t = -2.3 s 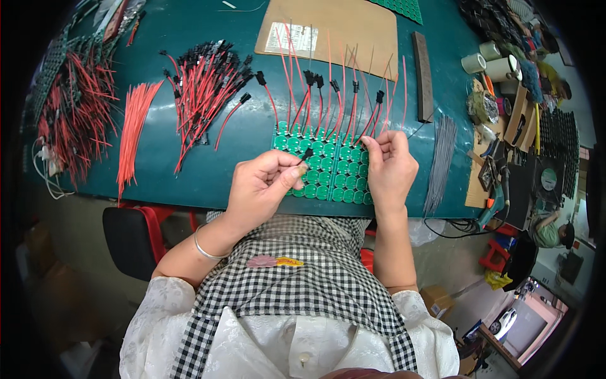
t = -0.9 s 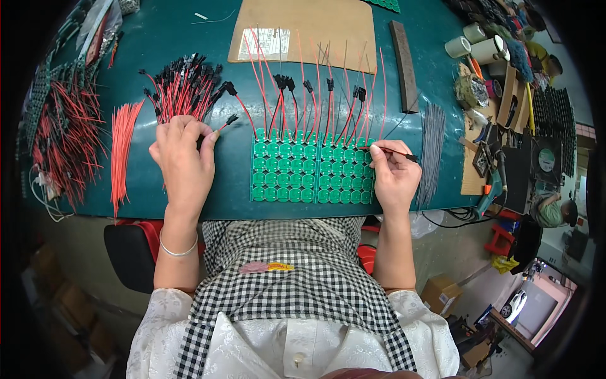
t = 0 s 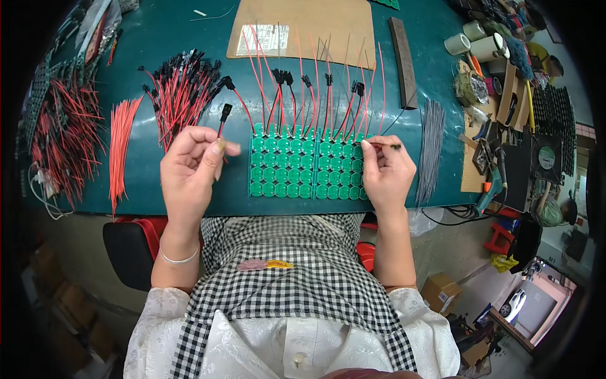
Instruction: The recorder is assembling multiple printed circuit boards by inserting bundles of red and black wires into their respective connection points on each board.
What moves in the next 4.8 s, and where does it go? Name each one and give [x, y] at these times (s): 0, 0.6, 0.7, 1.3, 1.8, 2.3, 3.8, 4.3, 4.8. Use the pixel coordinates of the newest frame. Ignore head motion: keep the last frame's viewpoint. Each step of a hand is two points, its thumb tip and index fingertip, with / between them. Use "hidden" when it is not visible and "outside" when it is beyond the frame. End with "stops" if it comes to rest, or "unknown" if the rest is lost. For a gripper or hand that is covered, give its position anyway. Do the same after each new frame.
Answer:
red-black lead with black plug: [382, 145] [368, 111] stops
red-black lead with black plug: [220, 133] [334, 181] [347, 175] [401, 151] [399, 150] [398, 152] [380, 111] stops
left hand: [218, 141]/[218, 139] [318, 191]/[316, 189] [320, 194]/[319, 191] [299, 184]/[297, 180] [296, 183]/[296, 177] [296, 185]/[295, 179] [242, 172]/[238, 167] [172, 157]/[159, 154] [121, 162]/[115, 166]
right hand: [365, 141]/[370, 146] [336, 175]/[336, 165] [350, 173]/[349, 168] [379, 145]/[378, 145] [377, 144]/[377, 143] [376, 145]/[376, 144] [438, 157]/[444, 156] [437, 160]/[443, 156] [444, 168]/[449, 161]

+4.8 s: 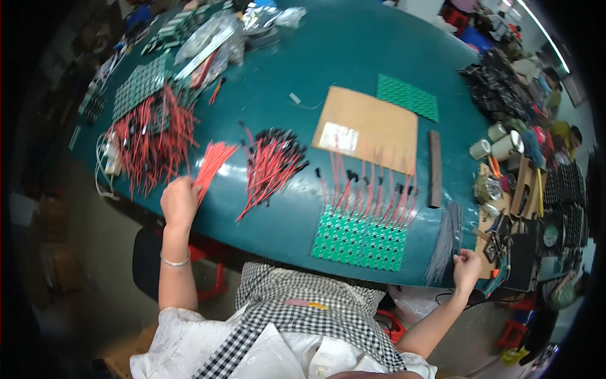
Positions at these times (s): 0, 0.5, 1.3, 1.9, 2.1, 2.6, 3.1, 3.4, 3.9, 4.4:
bunch of thin black wires: hidden hidden [466, 253] [453, 240] [445, 231] [444, 232] [441, 235] [442, 240] [376, 207] [375, 208]
bunch of thin red wires: hidden hidden hidden hidden hidden [205, 182] [212, 178] [279, 208] [302, 189] [306, 196]
left hand: [198, 187]/[192, 187] [196, 183]/[190, 185] [197, 182]/[192, 186] [209, 185]/[198, 185] [203, 181]/[197, 182] [195, 181]/[193, 185] [227, 190]/[229, 187] [293, 220]/[296, 216] [321, 217]/[318, 217] [321, 221]/[319, 218]
right hand: [457, 257]/[462, 251] [454, 258]/[458, 254] [461, 259]/[464, 251] [445, 240]/[444, 237] [432, 235]/[429, 234] [429, 234]/[426, 234] [423, 236]/[422, 234] [424, 239]/[424, 235] [346, 223]/[347, 219] [342, 220]/[344, 217]

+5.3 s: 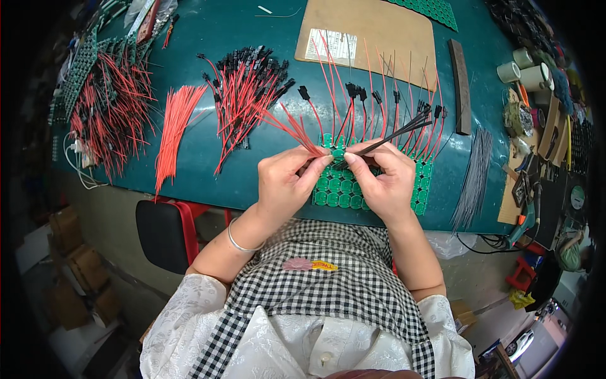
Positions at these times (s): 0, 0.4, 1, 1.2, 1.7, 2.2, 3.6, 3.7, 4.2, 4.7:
bunch of thin black wires: [392, 136] [392, 136] [351, 134] [377, 127] [400, 140] [399, 141] [413, 136] [410, 133] [414, 142] [413, 148]
bunch of thin red wires: [297, 135] [299, 137] [315, 114] [316, 108] [303, 119] [314, 123] [327, 125] [321, 124] [338, 118] [315, 138]
left hand: [324, 158]/[324, 151] [324, 159]/[324, 151] [324, 155]/[325, 139] [322, 155]/[323, 136] [333, 158]/[333, 153] [333, 155]/[333, 152] [338, 157]/[333, 156] [339, 157]/[333, 156] [340, 156]/[339, 144] [348, 161]/[346, 156]
right hand: [349, 155]/[351, 151] [349, 155]/[352, 151] [340, 154]/[343, 135] [353, 152]/[358, 131] [362, 154]/[364, 150] [362, 153]/[365, 150] [376, 154]/[378, 151] [375, 150]/[379, 151] [374, 153]/[377, 149] [375, 157]/[377, 153]

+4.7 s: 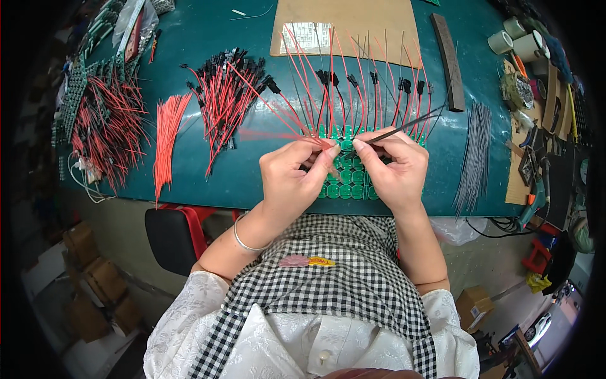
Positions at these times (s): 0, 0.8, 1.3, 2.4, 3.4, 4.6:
bunch of thin black wires: [399, 129] [389, 127] [408, 129] [403, 123] [387, 118] [420, 129]
bunch of thin red wires: [295, 131] [307, 121] [305, 121] [328, 103] [321, 108] [323, 110]
left hand: [332, 150]/[329, 145] [335, 148]/[331, 145] [334, 149]/[332, 144] [334, 148]/[333, 131] [345, 147]/[341, 145] [349, 148]/[345, 147]
right hand: [359, 143]/[362, 138] [362, 147]/[366, 139] [372, 148]/[374, 147] [367, 144]/[372, 141] [362, 141]/[367, 140] [380, 146]/[380, 139]

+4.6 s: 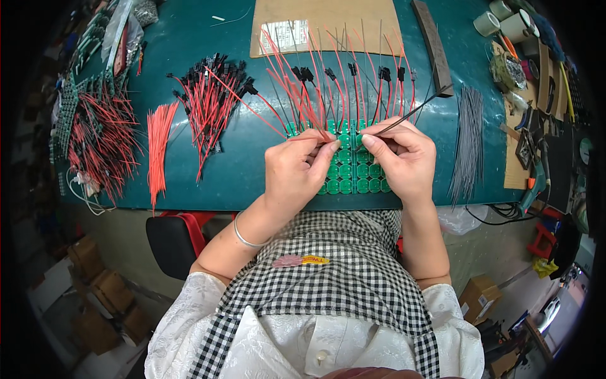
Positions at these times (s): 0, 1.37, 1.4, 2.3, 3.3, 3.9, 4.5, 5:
bunch of thin black wires: [405, 117] [402, 126] [403, 126] [406, 111] [406, 116] [411, 118] [375, 106] hidden
bunch of thin red wires: [304, 107] [289, 110] [294, 108] [309, 106] [308, 110] [288, 117] [337, 102] [336, 103]
left hand: [334, 142]/[329, 142] [327, 143]/[324, 135] [328, 145]/[324, 137] [345, 142]/[340, 139] [344, 142]/[340, 138] [344, 146]/[346, 140] [353, 139]/[353, 136] [361, 139]/[359, 135]
right hand: [365, 138]/[364, 131] [362, 138]/[364, 132] [362, 137]/[363, 131] [376, 141]/[379, 129] [376, 140]/[379, 129] [385, 130]/[387, 135] [378, 132]/[382, 123] [468, 150]/[479, 145]

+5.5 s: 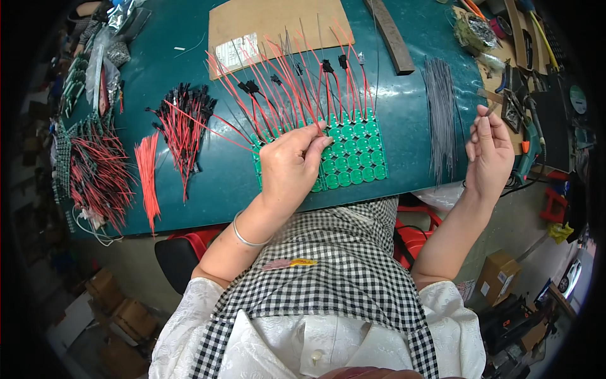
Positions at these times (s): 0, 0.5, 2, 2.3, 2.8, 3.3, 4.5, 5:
bunch of thin red wires: [305, 102] [300, 128] [312, 108] [320, 104] [315, 116] [325, 112] hidden hidden
small bunch of thin black wires: [492, 108] [427, 98] [383, 107] [416, 106] [407, 109] [393, 99] hidden [408, 36]
left hand: [325, 138]/[322, 127] [327, 143]/[324, 134] [337, 135]/[333, 122] [335, 137]/[330, 117] [343, 134]/[339, 132] [346, 134]/[341, 132] [148, 174]/[146, 172] [156, 182]/[146, 187]
right hand: [477, 117]/[477, 107] [390, 119]/[389, 120] [360, 124]/[363, 114] [371, 126]/[373, 122] [369, 127]/[371, 123] [365, 126]/[365, 114] [367, 110]/[367, 96] [398, 53]/[406, 30]

